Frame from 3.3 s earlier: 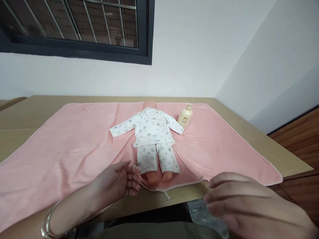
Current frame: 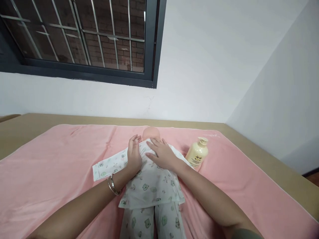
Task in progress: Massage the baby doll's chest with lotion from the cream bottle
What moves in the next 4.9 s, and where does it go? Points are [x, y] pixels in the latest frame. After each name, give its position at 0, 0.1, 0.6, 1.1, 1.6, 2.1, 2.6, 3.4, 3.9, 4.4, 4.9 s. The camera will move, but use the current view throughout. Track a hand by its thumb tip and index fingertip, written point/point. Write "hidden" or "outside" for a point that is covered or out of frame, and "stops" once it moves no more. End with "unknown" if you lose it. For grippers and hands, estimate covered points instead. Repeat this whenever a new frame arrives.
left hand: [137, 139]/[139, 136] [136, 140]/[139, 135] [144, 143]/[145, 138] [148, 148]/[147, 142] [149, 153]/[150, 144] [149, 156]/[151, 145] [147, 150]/[148, 143] [148, 153]/[149, 146] [145, 150]/[147, 143] [145, 148]/[147, 142] [148, 155]/[148, 146]
right hand: [145, 159]/[146, 146] [149, 155]/[152, 143] [150, 164]/[149, 150] [153, 156]/[154, 145] [155, 152]/[156, 144] [155, 150]/[156, 142] [160, 152]/[159, 156] [156, 152]/[157, 143] [150, 160]/[152, 147] [149, 160]/[149, 148] [155, 149]/[153, 144]

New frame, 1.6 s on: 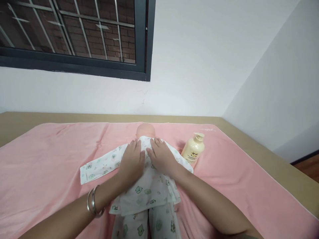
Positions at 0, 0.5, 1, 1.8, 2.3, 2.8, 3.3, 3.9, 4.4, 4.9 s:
left hand: [143, 151]/[143, 141] [143, 154]/[144, 142] [140, 147]/[142, 140] [141, 151]/[143, 143] [138, 148]/[140, 140] [138, 146]/[141, 139] [141, 154]/[141, 143] [139, 146]/[141, 140] [139, 148]/[141, 141] [141, 151]/[142, 141]
right hand: [148, 149]/[150, 140] [148, 147]/[150, 139] [154, 149]/[153, 153] [150, 149]/[151, 140] [144, 158]/[145, 144] [142, 159]/[142, 146] [149, 147]/[147, 141] [144, 162]/[147, 147] [147, 153]/[149, 144] [147, 149]/[151, 140]

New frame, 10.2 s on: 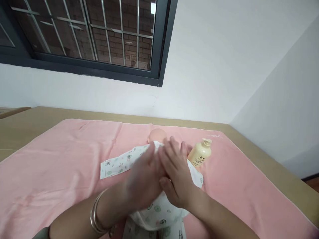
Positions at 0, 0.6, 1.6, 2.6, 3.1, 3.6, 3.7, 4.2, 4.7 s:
left hand: [158, 140]/[182, 141] [151, 141]/[161, 129] [150, 161]/[148, 145] [147, 162]/[146, 146] [148, 163]/[151, 147] [153, 158]/[152, 146] [155, 158]/[155, 147] [157, 155]/[157, 145] [154, 156]/[153, 146]
right hand: [159, 180]/[161, 149] [179, 165]/[185, 137] [158, 169]/[150, 159] [150, 176]/[145, 163] [153, 176]/[147, 169] [163, 154]/[164, 144] [164, 155]/[165, 145] [167, 150]/[168, 144] [162, 155]/[164, 146]

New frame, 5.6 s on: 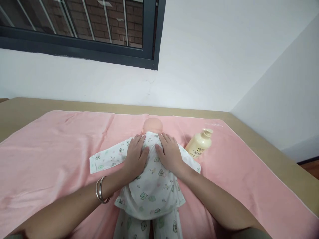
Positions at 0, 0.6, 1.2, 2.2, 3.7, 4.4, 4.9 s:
left hand: [146, 146]/[145, 136] [146, 145]/[145, 134] [149, 152]/[150, 139] [148, 151]/[151, 141] [146, 145]/[146, 135] [143, 145]/[144, 136] [137, 145]/[140, 134]
right hand: [157, 143]/[158, 134] [150, 158]/[152, 141] [156, 142]/[160, 133] [158, 142]/[160, 134] [157, 142]/[159, 134] [159, 143]/[159, 135] [150, 153]/[150, 137]

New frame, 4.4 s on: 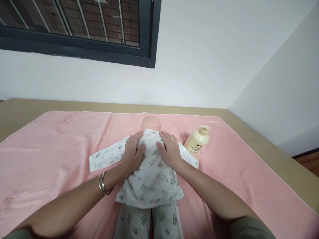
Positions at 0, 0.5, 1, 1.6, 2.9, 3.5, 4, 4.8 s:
left hand: [143, 143]/[143, 134] [136, 143]/[139, 132] [137, 143]/[137, 131] [173, 118]/[183, 122] [168, 181]/[170, 149] [143, 144]/[145, 134] [139, 145]/[141, 134] [142, 145]/[142, 134]
right hand: [158, 141]/[158, 133] [150, 150]/[149, 135] [148, 155]/[147, 138] [196, 125]/[196, 115] [139, 195]/[137, 165] [144, 171]/[139, 163] [147, 172]/[138, 164] [150, 147]/[149, 133]

